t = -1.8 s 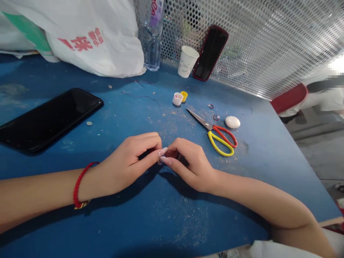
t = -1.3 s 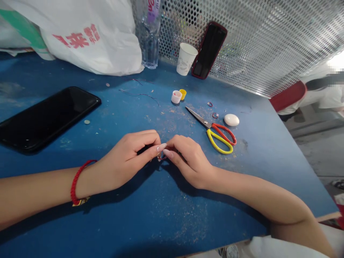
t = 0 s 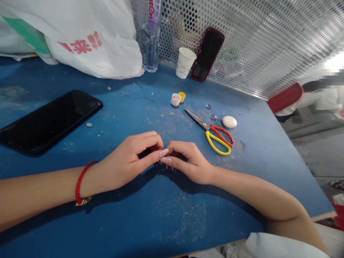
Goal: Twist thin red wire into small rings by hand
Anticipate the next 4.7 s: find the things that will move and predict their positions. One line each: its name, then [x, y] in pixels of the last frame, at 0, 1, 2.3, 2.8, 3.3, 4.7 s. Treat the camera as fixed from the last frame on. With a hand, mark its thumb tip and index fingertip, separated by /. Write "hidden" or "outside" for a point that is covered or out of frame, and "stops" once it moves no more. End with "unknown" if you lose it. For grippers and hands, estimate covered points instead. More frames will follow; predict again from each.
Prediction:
left hand: [167, 150]/[159, 160] [165, 145]/[157, 160] [165, 148]/[162, 163] [162, 142]/[158, 156] stops
right hand: [160, 160]/[166, 164] [159, 156]/[166, 161] [162, 157]/[166, 164] [160, 152]/[164, 155] [163, 154]/[165, 154] [161, 155]/[165, 150]

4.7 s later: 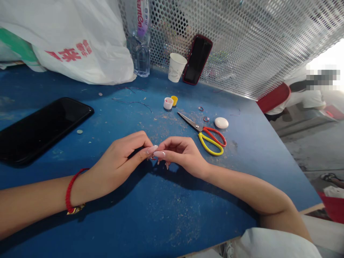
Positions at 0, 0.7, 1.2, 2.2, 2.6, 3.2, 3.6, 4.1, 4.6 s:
thin red wire ring: [153, 156] [154, 154] [153, 146] [150, 143] [150, 144] [153, 148] [157, 148] [154, 151] [157, 159]
left hand: [155, 146]/[151, 159] [153, 146]/[150, 157] [150, 141]/[145, 153] [147, 138]/[142, 150] [146, 140]/[142, 151] [149, 147]/[145, 158] [149, 147]/[146, 158] [152, 144]/[148, 156] [155, 151]/[149, 164]
right hand: [152, 159]/[157, 154] [153, 154]/[157, 154] [162, 149]/[158, 146] [150, 169]/[147, 144] [157, 157]/[151, 144] [152, 149]/[156, 150] [157, 142]/[162, 155] [159, 153]/[162, 148] [158, 158]/[159, 158]

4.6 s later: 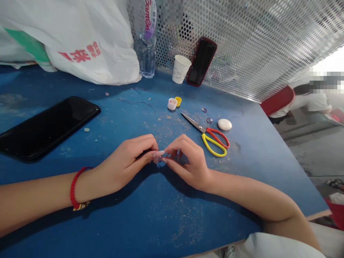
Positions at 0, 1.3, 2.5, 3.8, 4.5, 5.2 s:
left hand: [160, 150]/[153, 163] [162, 152]/[155, 167] [162, 157]/[158, 162] [161, 157]/[156, 161] [159, 159]/[158, 165] [158, 158]/[154, 169]
right hand: [162, 158]/[163, 157] [162, 163]/[164, 166] [164, 156]/[165, 158] [162, 159]/[162, 160] [161, 161]/[160, 160] [158, 172]/[165, 167]

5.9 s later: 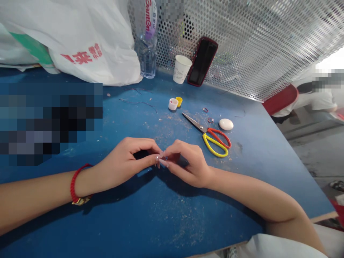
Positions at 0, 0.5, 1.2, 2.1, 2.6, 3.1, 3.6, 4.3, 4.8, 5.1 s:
thin red wire ring: [161, 158] [161, 159] [162, 156] [162, 158] [162, 156] [162, 153] [163, 150] [164, 169] [165, 154] [163, 151]
left hand: [163, 156]/[161, 164] [166, 156]/[159, 164] [163, 153]/[156, 163] [164, 154]/[154, 165] [159, 158]/[154, 166] [161, 152]/[157, 162] [162, 152]/[159, 162] [163, 171]/[160, 181] [164, 156]/[157, 165] [163, 152]/[155, 164]
right hand: [162, 163]/[161, 161] [160, 167]/[160, 164] [162, 163]/[161, 159] [159, 172]/[165, 164] [159, 162]/[170, 165] [165, 156]/[166, 162] [168, 155]/[168, 163] [164, 173]/[169, 169] [167, 153]/[171, 159] [165, 158]/[171, 163]

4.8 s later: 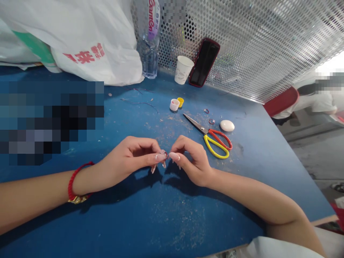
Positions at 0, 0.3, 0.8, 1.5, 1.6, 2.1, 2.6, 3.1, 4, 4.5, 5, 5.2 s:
thin red wire ring: [166, 155] [164, 152] [164, 154] [164, 152] [164, 152] [164, 154] [165, 162] [166, 164] [167, 163] [166, 165] [166, 158] [164, 159]
left hand: [166, 157]/[159, 166] [165, 153]/[156, 165] [162, 153]/[153, 167] [163, 153]/[152, 167] [164, 153]/[154, 166] [164, 154]/[154, 168] [165, 162]/[157, 176] [165, 162]/[161, 176] [166, 165]/[162, 178] [165, 165]/[157, 180] [166, 161]/[159, 173] [162, 160]/[158, 172]
right hand: [169, 154]/[172, 160] [167, 159]/[173, 164] [162, 161]/[167, 162] [161, 160]/[165, 159] [162, 160]/[166, 159] [163, 160]/[167, 164] [163, 170]/[169, 172] [165, 169]/[170, 172] [168, 168]/[172, 172] [166, 169]/[174, 176] [165, 158]/[173, 168] [165, 158]/[172, 169]

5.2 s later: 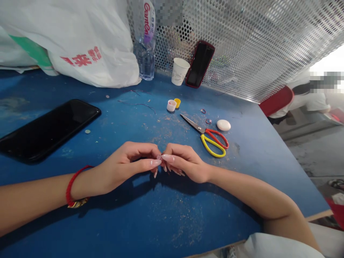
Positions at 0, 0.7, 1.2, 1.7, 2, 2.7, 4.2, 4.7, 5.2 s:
thin red wire ring: [161, 158] [162, 163] [162, 162] [162, 160] [161, 158] [160, 154] stops
right hand: [161, 156]/[169, 168] [161, 172]/[171, 175] [159, 170]/[171, 175] [161, 167]/[171, 174] [161, 165]/[172, 172] [160, 155]/[166, 154] [159, 151]/[164, 151] [159, 154]/[165, 151] [159, 154]/[165, 151]

